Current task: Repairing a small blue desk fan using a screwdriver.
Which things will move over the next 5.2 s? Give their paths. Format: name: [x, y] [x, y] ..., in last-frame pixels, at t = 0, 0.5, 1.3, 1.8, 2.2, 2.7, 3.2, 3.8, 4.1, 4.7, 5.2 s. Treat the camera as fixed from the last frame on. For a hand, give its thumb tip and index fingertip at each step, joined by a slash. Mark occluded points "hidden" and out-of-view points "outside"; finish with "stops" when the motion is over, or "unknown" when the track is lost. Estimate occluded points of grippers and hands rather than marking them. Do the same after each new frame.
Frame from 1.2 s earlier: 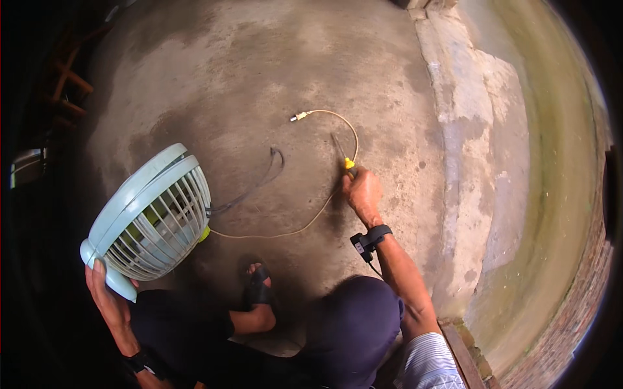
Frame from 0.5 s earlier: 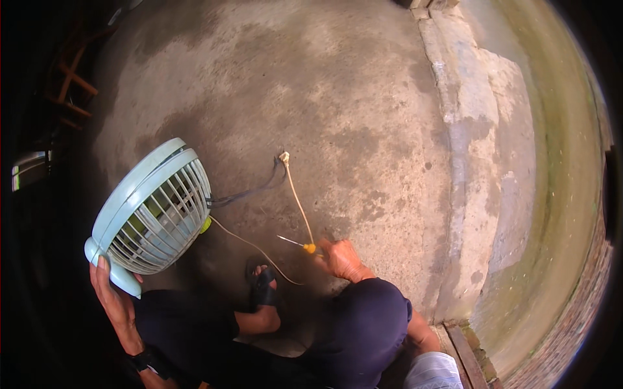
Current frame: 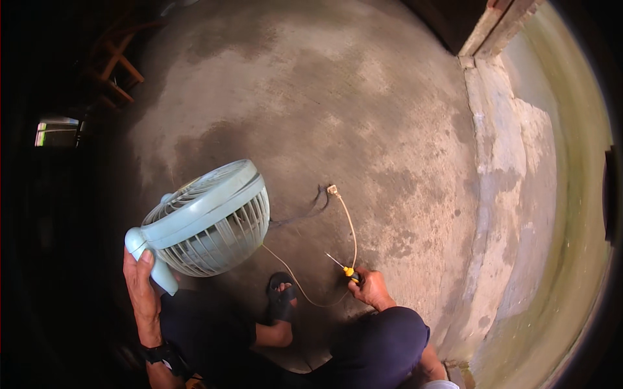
small blue desk fan: [204, 220] [206, 223] [188, 281] [203, 268] [216, 269] [149, 293] [55, 310] [84, 344] [86, 327] [98, 305] [125, 316]
yellow-handled screwdriver: [349, 271] [377, 239] [360, 110] [362, 122] [349, 139] [171, 170] hidden hidden [43, 225] [138, 194] [188, 160]
left hand: [142, 248]/[147, 232] [147, 255]/[149, 235] [138, 321]/[135, 307] [152, 309]/[142, 292] [178, 309]/[172, 290] [128, 331]/[134, 322] unknown
right hand: [351, 283]/[354, 275] [372, 249]/[379, 242] [357, 115]/[367, 121] [361, 129]/[370, 134] [353, 145]/[353, 155] [133, 198]/[200, 214] unknown

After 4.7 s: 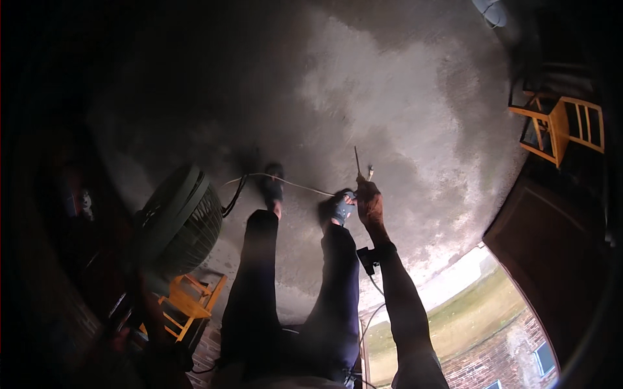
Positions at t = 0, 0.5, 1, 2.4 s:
small blue desk fan: [178, 221] [180, 214] [183, 228] [96, 41]
yellow-handled screwdriver: [360, 178] [360, 125] [360, 119] [410, 98]
left hand: [135, 256]/[126, 250] [166, 243]/[160, 243] [173, 252]/[168, 253] [43, 99]/[59, 98]
right hand: [358, 188]/[354, 183] [351, 129]/[357, 134] [356, 120]/[360, 129] [406, 116]/[412, 108]

